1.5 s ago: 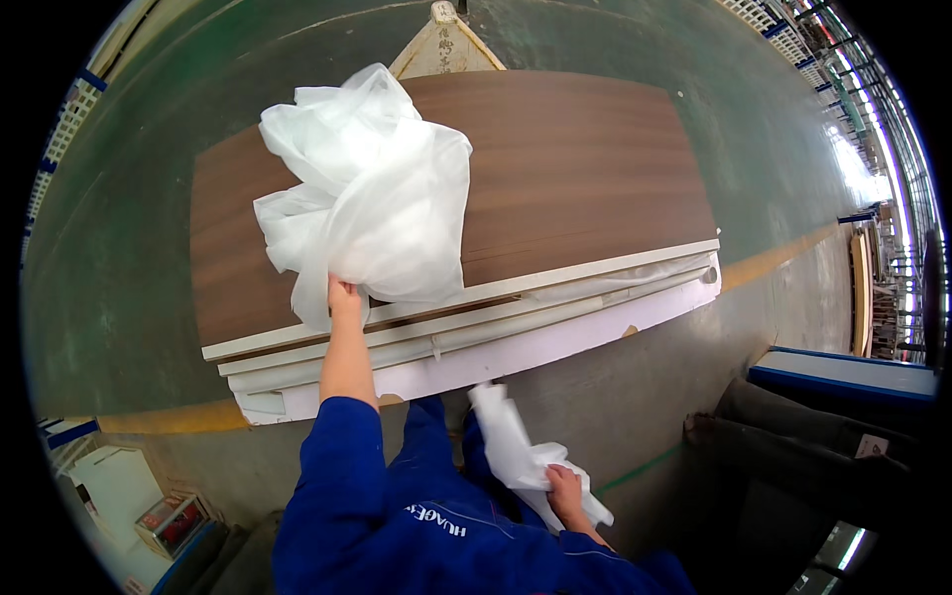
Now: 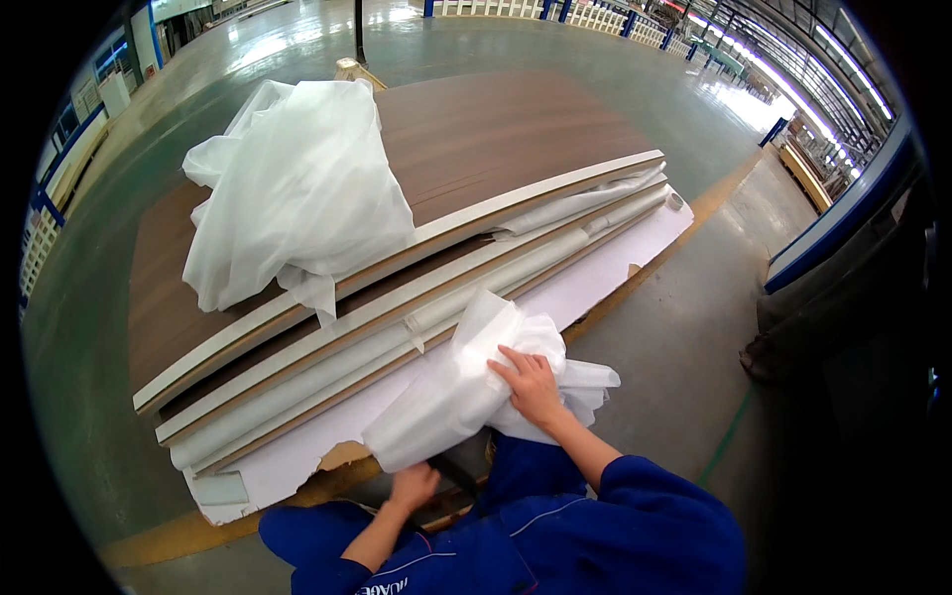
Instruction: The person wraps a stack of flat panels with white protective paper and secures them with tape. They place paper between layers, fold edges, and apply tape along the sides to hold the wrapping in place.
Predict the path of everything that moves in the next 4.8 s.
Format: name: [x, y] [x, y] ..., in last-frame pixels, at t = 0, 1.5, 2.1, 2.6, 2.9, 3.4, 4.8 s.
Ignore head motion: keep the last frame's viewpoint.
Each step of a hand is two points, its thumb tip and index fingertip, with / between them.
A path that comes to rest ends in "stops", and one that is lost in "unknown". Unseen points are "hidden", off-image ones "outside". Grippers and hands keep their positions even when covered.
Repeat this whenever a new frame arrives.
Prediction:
short white foam sheet: [558, 375] [605, 284] [602, 301] [573, 313] [534, 311] [407, 350] [445, 275]
long white foam sheet with torn edge: [439, 402] [322, 374] [335, 365] [345, 383] [409, 413] stops
left hand: [440, 472]/[429, 471] [168, 424]/[167, 412] [222, 398]/[221, 400] [227, 397]/[220, 395] [390, 389]/[356, 340] [349, 338]/[362, 328] [430, 298]/[434, 274]
right hand: [519, 381]/[498, 360] [647, 308]/[635, 305] [629, 330]/[619, 313] [618, 336]/[596, 316] [549, 349]/[527, 329] [457, 402]/[458, 371] [500, 247]/[514, 244]

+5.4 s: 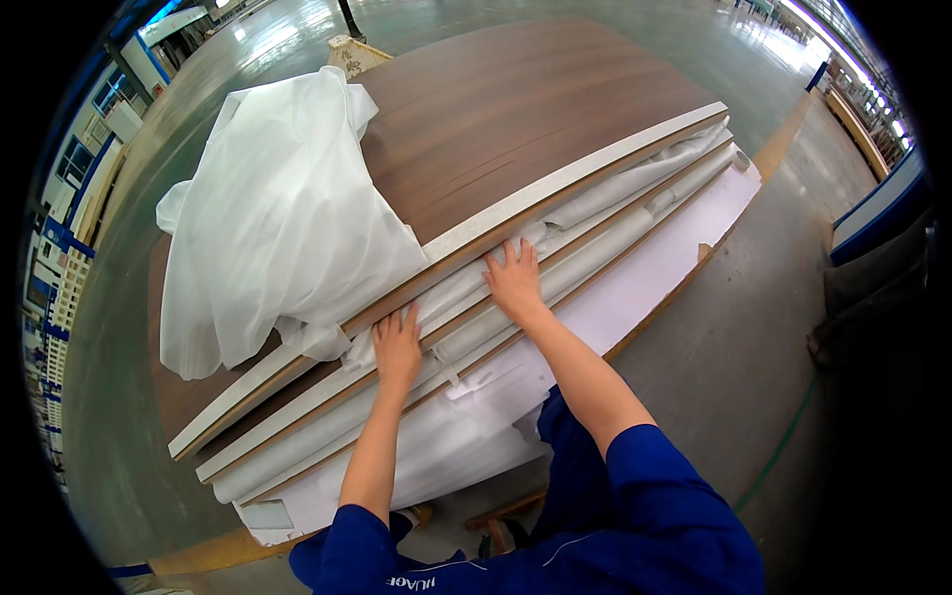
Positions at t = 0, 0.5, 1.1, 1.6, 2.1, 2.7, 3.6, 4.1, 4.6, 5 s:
short white foam sheet: [446, 299] [424, 310] [436, 295] [432, 301] [403, 311] [440, 294] [443, 285] [443, 292] [439, 292] [448, 286]
left hand: [414, 329]/[410, 306] [346, 362]/[335, 355] [390, 368]/[371, 347] [383, 367]/[372, 348] [370, 364]/[356, 346] [405, 342]/[387, 320] [470, 305]/[469, 277] [447, 303]/[455, 289] [448, 317]/[451, 296] [464, 310]/[450, 287]
right hand: [484, 274]/[489, 252] [482, 269]/[494, 243] [508, 266]/[511, 240] [482, 296]/[468, 266] [456, 297]/[443, 272] [491, 276]/[492, 276] [509, 259]/[508, 257] [482, 281]/[482, 277] [488, 275]/[485, 269] [498, 268]/[497, 254]

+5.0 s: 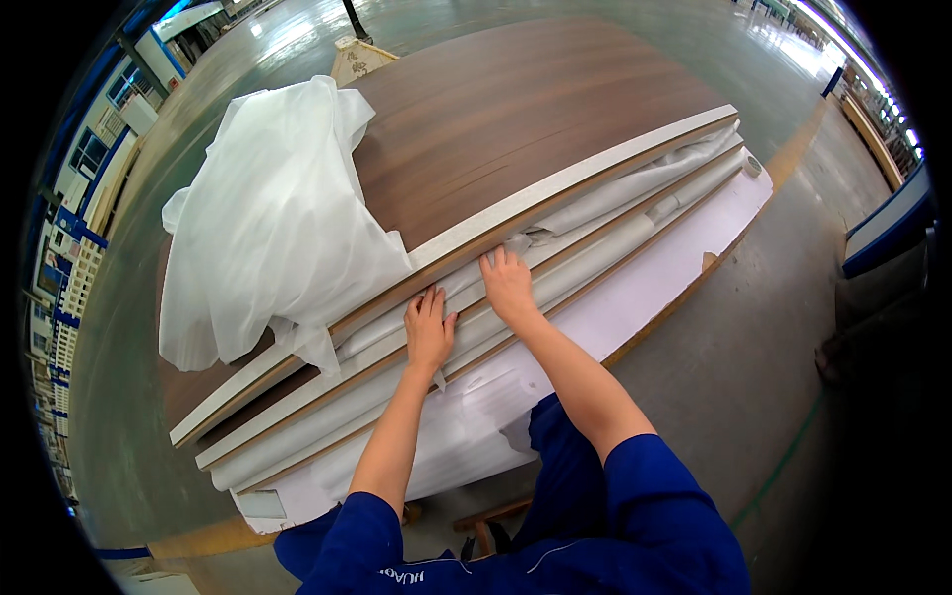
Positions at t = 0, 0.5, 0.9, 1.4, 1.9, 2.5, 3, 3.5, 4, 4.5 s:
left hand: [454, 316]/[441, 292] [469, 311]/[461, 283] [470, 310]/[466, 284] [480, 303]/[480, 280] [519, 285]/[508, 258] [514, 273]/[498, 249] [510, 276]/[495, 253] [505, 281]/[495, 257] [519, 280]/[517, 260] [529, 279]/[531, 249]
right hand: [491, 274]/[490, 261] [504, 267]/[508, 253] [521, 253]/[528, 247] [532, 241]/[533, 234] [545, 251]/[534, 229] [544, 262]/[519, 248] [541, 265]/[515, 243] [542, 251]/[530, 234] [547, 256]/[530, 230] [543, 248]/[532, 230]

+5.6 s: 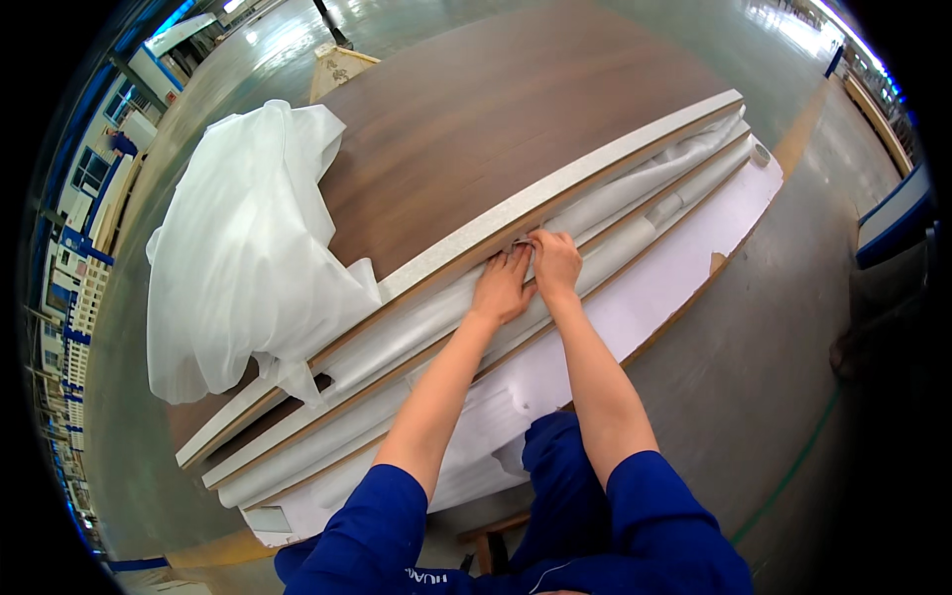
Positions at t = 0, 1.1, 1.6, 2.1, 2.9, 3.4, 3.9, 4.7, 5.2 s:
long white foam sheet with torn edge: [469, 458] [469, 458] [469, 458] [469, 458] [412, 467] [267, 534] [268, 524] [398, 521] [437, 550]
left hand: [534, 288]/[526, 248] [537, 283]/[532, 250] [516, 282]/[515, 257] [362, 371]/[348, 357] [369, 465]/[364, 454] [198, 548]/[222, 548] [192, 591]/[198, 588] outside outside
right hand: [536, 240]/[534, 236] [539, 245]/[535, 238] [529, 259]/[528, 240] [523, 268]/[522, 243] [449, 471]/[464, 435] [424, 470]/[445, 462] [405, 446]/[407, 431] [607, 453]/[614, 467] [614, 453]/[602, 464]

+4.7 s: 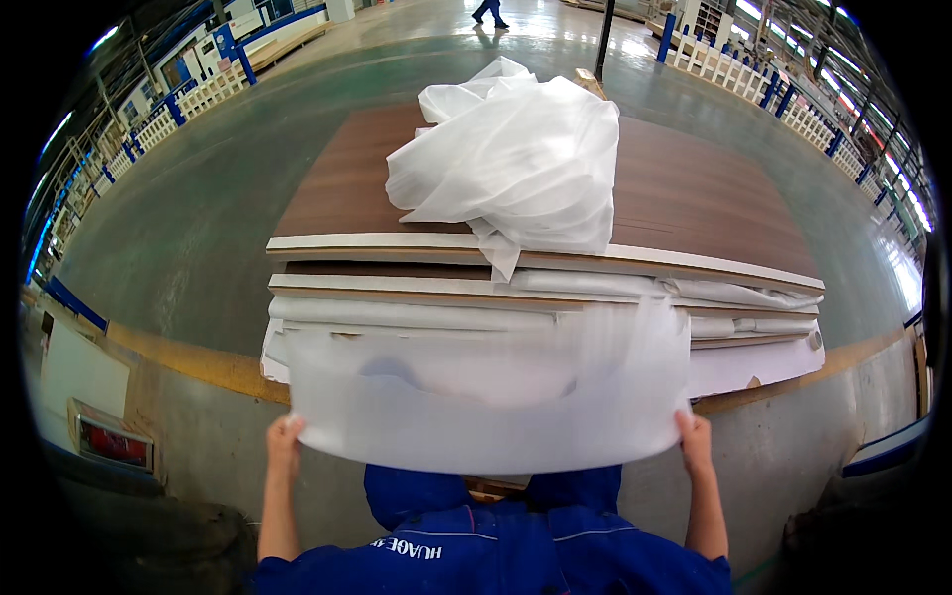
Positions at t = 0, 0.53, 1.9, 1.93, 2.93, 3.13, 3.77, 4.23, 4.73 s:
long white foam sheet with torn edge: [491, 402] [511, 440] [562, 426] [563, 424] [529, 421] [503, 440] [498, 441] [486, 428] [462, 432]
left hand: [298, 420]/[297, 423] [319, 416]/[326, 430] [306, 426]/[313, 410] [298, 415]/[302, 396] [229, 390]/[229, 383] [230, 406]/[229, 395] [249, 431]/[240, 419] [219, 423]/[233, 405] [219, 427]/[234, 414]
right hand: [680, 411]/[675, 428] [692, 403]/[675, 417] [605, 440]/[605, 433] [617, 434]/[617, 429] [732, 419]/[721, 418] [711, 442]/[702, 453] [727, 433]/[728, 421] [741, 430]/[732, 414] [710, 433]/[694, 414]

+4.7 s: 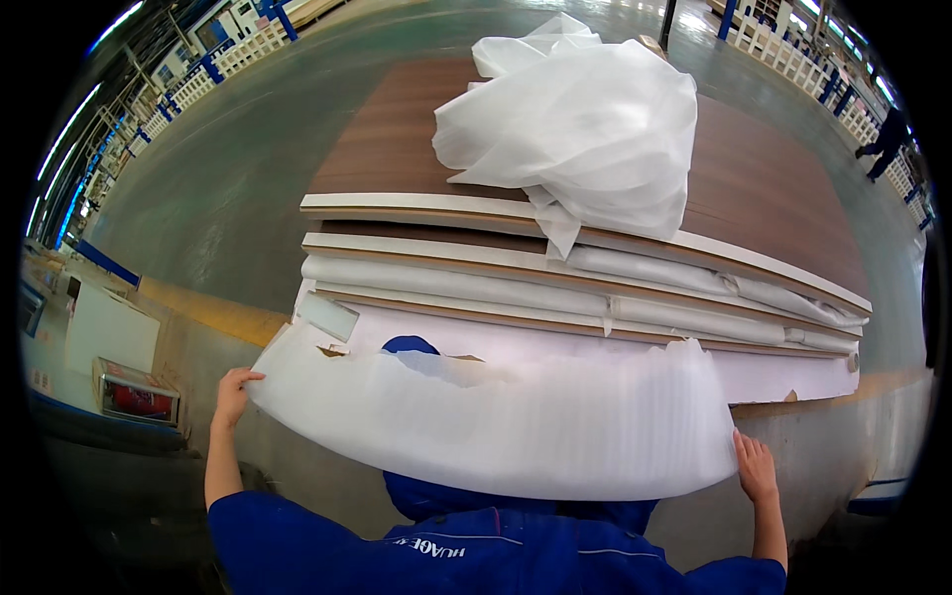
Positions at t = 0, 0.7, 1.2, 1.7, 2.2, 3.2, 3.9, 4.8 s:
long white foam sheet with torn edge: [498, 424] [526, 426] [536, 427] [543, 422] [501, 445] [529, 471] [416, 264] [411, 262]
left hand: [242, 391]/[258, 379] [241, 387]/[242, 382] [222, 354]/[223, 357] [257, 333]/[260, 330] [295, 391]/[299, 388] [400, 442]/[414, 444] [248, 262]/[244, 255] [277, 245]/[283, 244]
right hand: [746, 458]/[736, 434] [756, 445]/[753, 434] [794, 436]/[788, 434] [782, 417]/[775, 428] [694, 444]/[692, 449] [657, 486]/[651, 484] [704, 288]/[709, 268] [539, 269]/[541, 265]

